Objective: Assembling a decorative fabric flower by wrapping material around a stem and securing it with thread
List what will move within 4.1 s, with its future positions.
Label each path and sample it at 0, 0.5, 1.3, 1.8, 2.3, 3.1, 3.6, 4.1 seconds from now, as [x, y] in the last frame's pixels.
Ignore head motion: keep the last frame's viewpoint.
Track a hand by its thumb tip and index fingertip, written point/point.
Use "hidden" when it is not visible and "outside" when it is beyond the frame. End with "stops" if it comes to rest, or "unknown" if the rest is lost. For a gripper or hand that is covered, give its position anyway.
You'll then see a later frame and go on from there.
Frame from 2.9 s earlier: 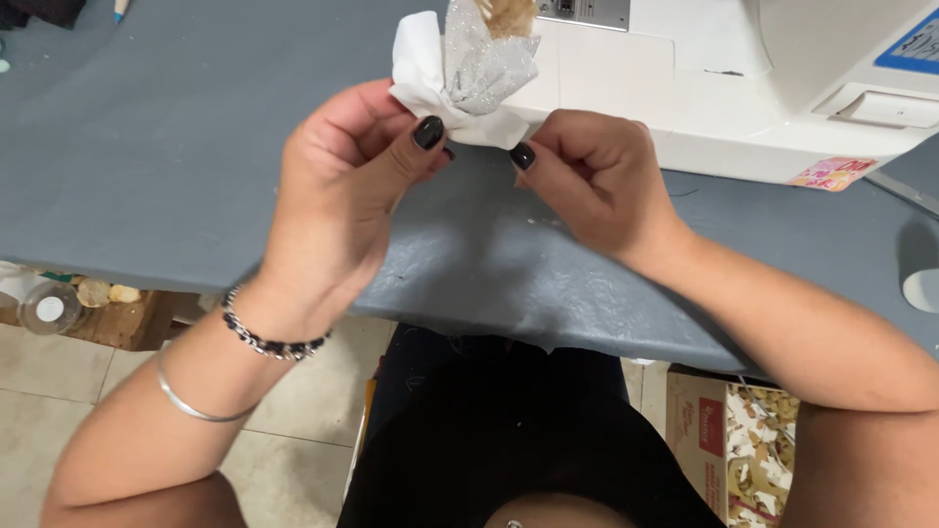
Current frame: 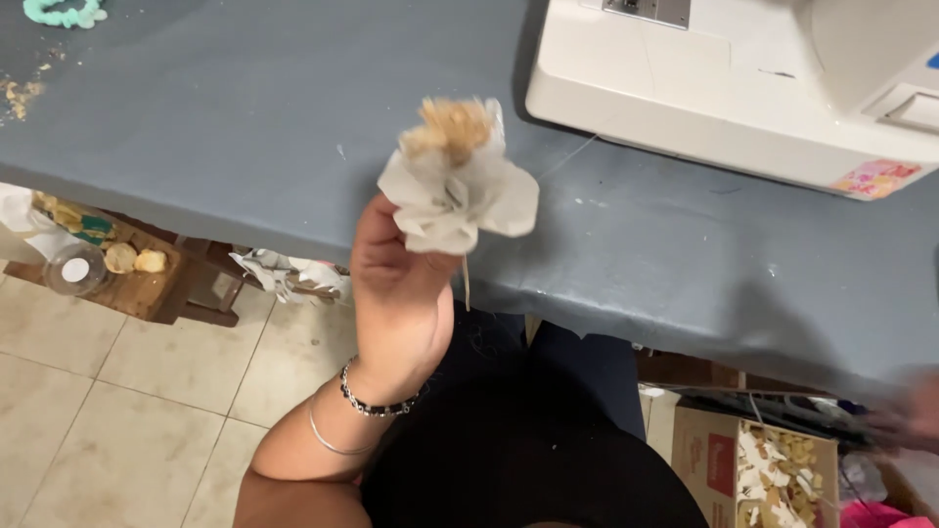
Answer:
white fabric flower on a wooden stick: [458, 183] [457, 180] [519, 383] [545, 427] [547, 444] [554, 427] [550, 432] [558, 439]
metal scissors: hidden [541, 325] [629, 200] hidden hidden hidden hidden hidden
left hand: [462, 237]/[427, 190] [458, 230]/[421, 191] [480, 366]/[487, 358] [517, 443]/[531, 404] [526, 453]/[533, 425] [538, 446]/[534, 410] [528, 447]/[529, 419] [542, 450]/[541, 433]
right hand: [923, 458]/[854, 419] [613, 377]/[542, 390] [624, 335]/[617, 282] [575, 452]/[582, 435] [570, 471]/[573, 456] [581, 441]/[587, 429] [572, 445]/[578, 427] [577, 449]/[583, 450]

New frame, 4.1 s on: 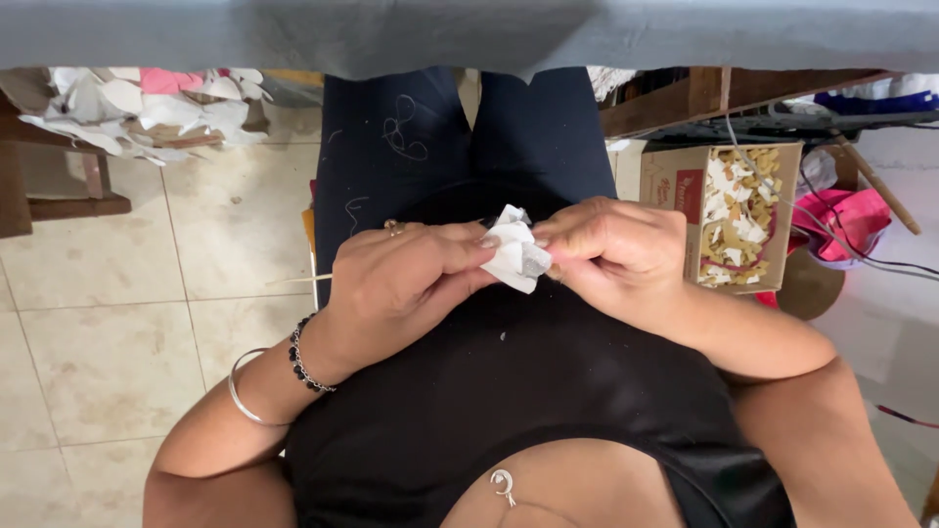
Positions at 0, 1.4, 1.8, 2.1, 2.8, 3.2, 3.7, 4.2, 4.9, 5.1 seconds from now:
white fabric flower on a wooden stick: [514, 249] [501, 259] [506, 285] [509, 290] [488, 209] [458, 165] [454, 154] [452, 138] [253, 73] [258, 126]
left hand: [497, 269]/[490, 249] [485, 280]/[494, 222] [499, 298]/[511, 255] [504, 299]/[517, 261] [481, 233]/[453, 181] [438, 184]/[429, 144] [439, 170]/[437, 133] [430, 159]/[430, 122] [249, 140]/[186, 86] [291, 137]/[229, 82]
right hand: [541, 254]/[548, 251] [548, 267]/[533, 248] [532, 285]/[532, 272] [530, 293]/[527, 278] [514, 232]/[520, 186] [547, 204]/[546, 187] [503, 201]/[519, 159] [585, 162]/[561, 163] outside [286, 172]/[202, 127]

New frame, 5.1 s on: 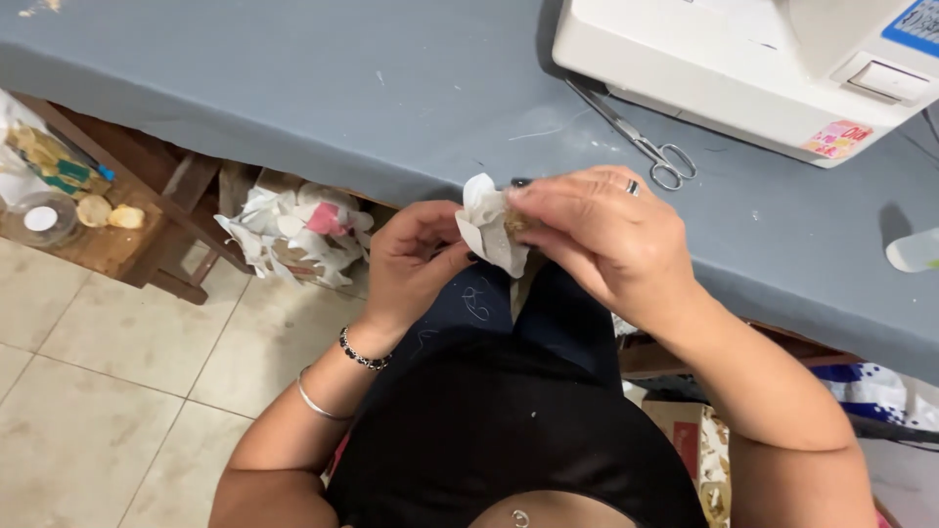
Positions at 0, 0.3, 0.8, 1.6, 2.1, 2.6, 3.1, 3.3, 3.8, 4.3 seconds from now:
white fabric flower on a wooden stick: [491, 224] [507, 239] [521, 246] [514, 255] [522, 271] [538, 263] [542, 260] [543, 258] [557, 259] [542, 282]
left hand: [473, 245]/[463, 213] [498, 254]/[489, 231] [500, 263]/[493, 239] [499, 274]/[491, 251] [503, 284]/[500, 262] [511, 287]/[508, 263] [514, 283]/[512, 255] [516, 278]/[516, 256] [535, 284]/[536, 264] [519, 301]/[520, 270]
right hand: [530, 228]/[520, 203] [526, 233]/[525, 224] [532, 264]/[546, 248] [565, 293]/[550, 278] [561, 307]/[557, 295] [602, 267]/[568, 268] [557, 281]/[568, 280] [556, 276]/[577, 280] [577, 270]/[571, 276] [592, 285]/[600, 267]

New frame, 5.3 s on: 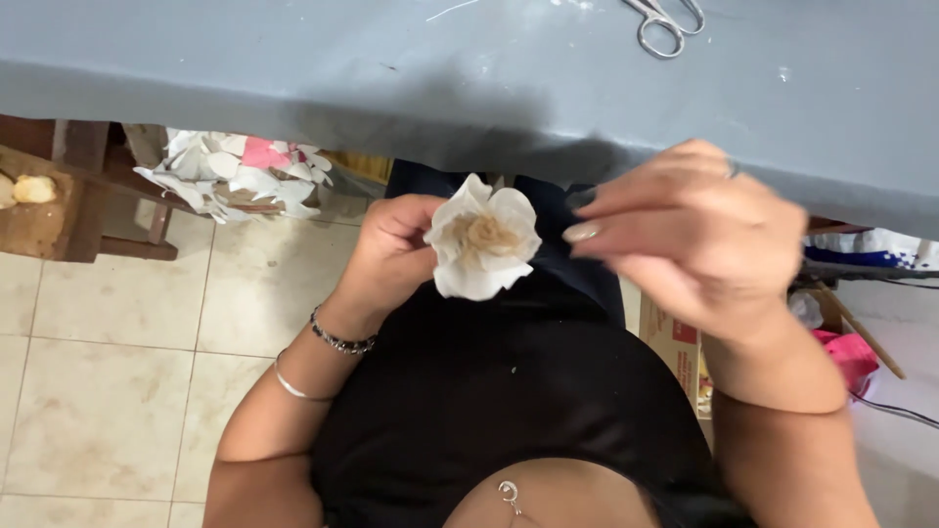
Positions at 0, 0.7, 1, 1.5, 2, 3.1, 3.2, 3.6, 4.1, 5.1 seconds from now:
white fabric flower on a wooden stick: [483, 238] [491, 232] [487, 224] [452, 125] [473, 93] [413, 6] [409, 9] [389, 25] [434, 195] [455, 222]
left hand: [467, 249]/[468, 226] [471, 241]/[478, 220] [471, 235]/[482, 223] [464, 184]/[461, 171] [452, 172]/[421, 85] [458, 113]/[453, 106] [462, 108]/[458, 116] [453, 117]/[457, 123] [418, 221]/[415, 226] [443, 230]/[431, 235]
right hand: [585, 254]/[587, 244] [531, 294]/[529, 262] [551, 241]/[542, 238] [535, 215]/[549, 186] [426, 215]/[440, 190] [444, 210]/[452, 194] [446, 213]/[451, 199] [441, 229]/[443, 217] [471, 213]/[481, 186] [494, 265]/[496, 259]

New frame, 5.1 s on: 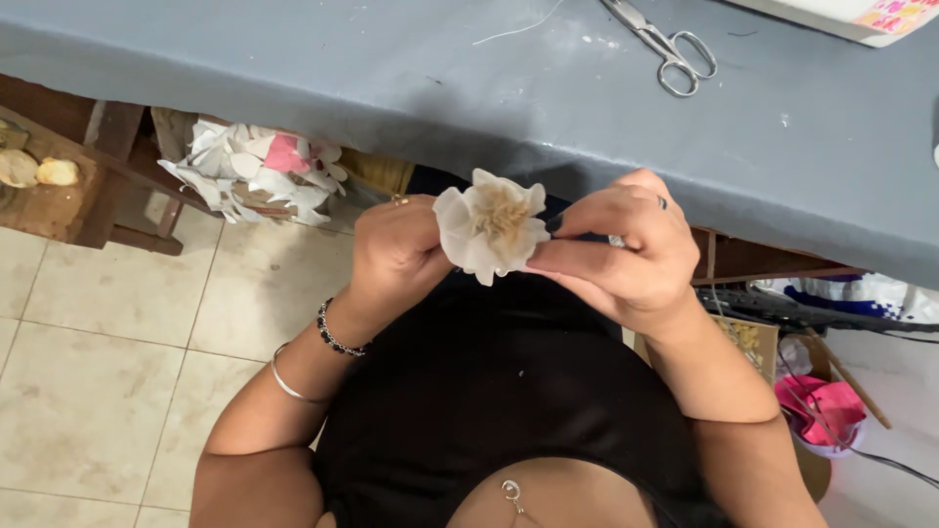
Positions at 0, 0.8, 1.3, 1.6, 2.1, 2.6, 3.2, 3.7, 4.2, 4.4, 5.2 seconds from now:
white fabric flower on a wooden stick: [490, 226] [462, 59] outside outside outside outside outside [486, 164] [544, 150] [549, 150] [569, 131]
metal scissors: [648, 32] [648, 32] [650, 33] [678, 54] [702, 64] [710, 23] [723, 40] [641, 221] [725, 162] [746, 154] [748, 135]
left hand: [471, 236]/[460, 240] [466, 147]/[474, 147] [475, 73]/[462, 25] [467, 40]/outside [523, 46]/outside [563, 61]/outside [556, 76]/outside [439, 182]/[449, 167] [477, 180]/[488, 153] [481, 184]/[489, 155] [499, 171]/[512, 146]
right hand: [531, 262]/[533, 257] [683, 51]/[662, 15] [710, 80]/[692, 25] [720, 119]/[710, 76] [678, 145]/[773, 35] [692, 74]/[794, 13] [687, 98]/[797, 56] [604, 297]/[668, 204] [711, 176]/[790, 141] [829, 129]/[823, 137] [729, 148]/[826, 140]

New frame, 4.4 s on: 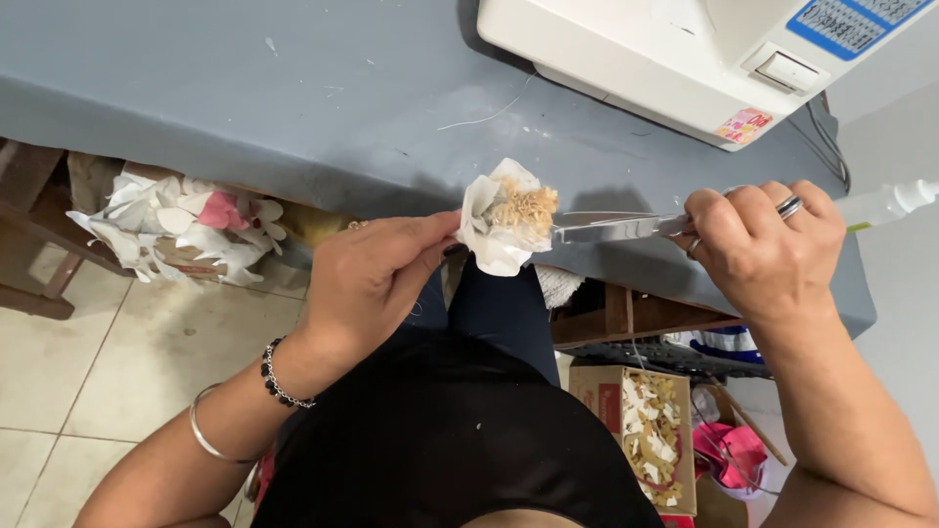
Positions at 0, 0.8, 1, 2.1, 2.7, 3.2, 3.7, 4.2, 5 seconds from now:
white fabric flower on a wooden stick: [506, 217] [522, 202] [516, 187] [530, 220] [546, 194] [542, 188] [549, 183] [538, 174] [503, 132]
metal scissors: [656, 226] [655, 211] [681, 175] [672, 212] [664, 198] [654, 195] [647, 198] [652, 189] [654, 147]
left hand: [446, 244]/[456, 219] [463, 233]/[475, 212] [458, 220]/[472, 201] [473, 244]/[484, 223] [489, 230]/[503, 207] [489, 221]/[498, 200] [499, 214]/[502, 194] [483, 211]/[490, 188] unknown
right hand: [710, 209]/[707, 215] [642, 221]/[709, 217] [638, 230]/[712, 189] [680, 174]/[762, 192] [658, 177]/[736, 202] [743, 192]/[721, 212] [660, 193]/[702, 207] [626, 214]/[691, 205] [632, 225]/[696, 188]

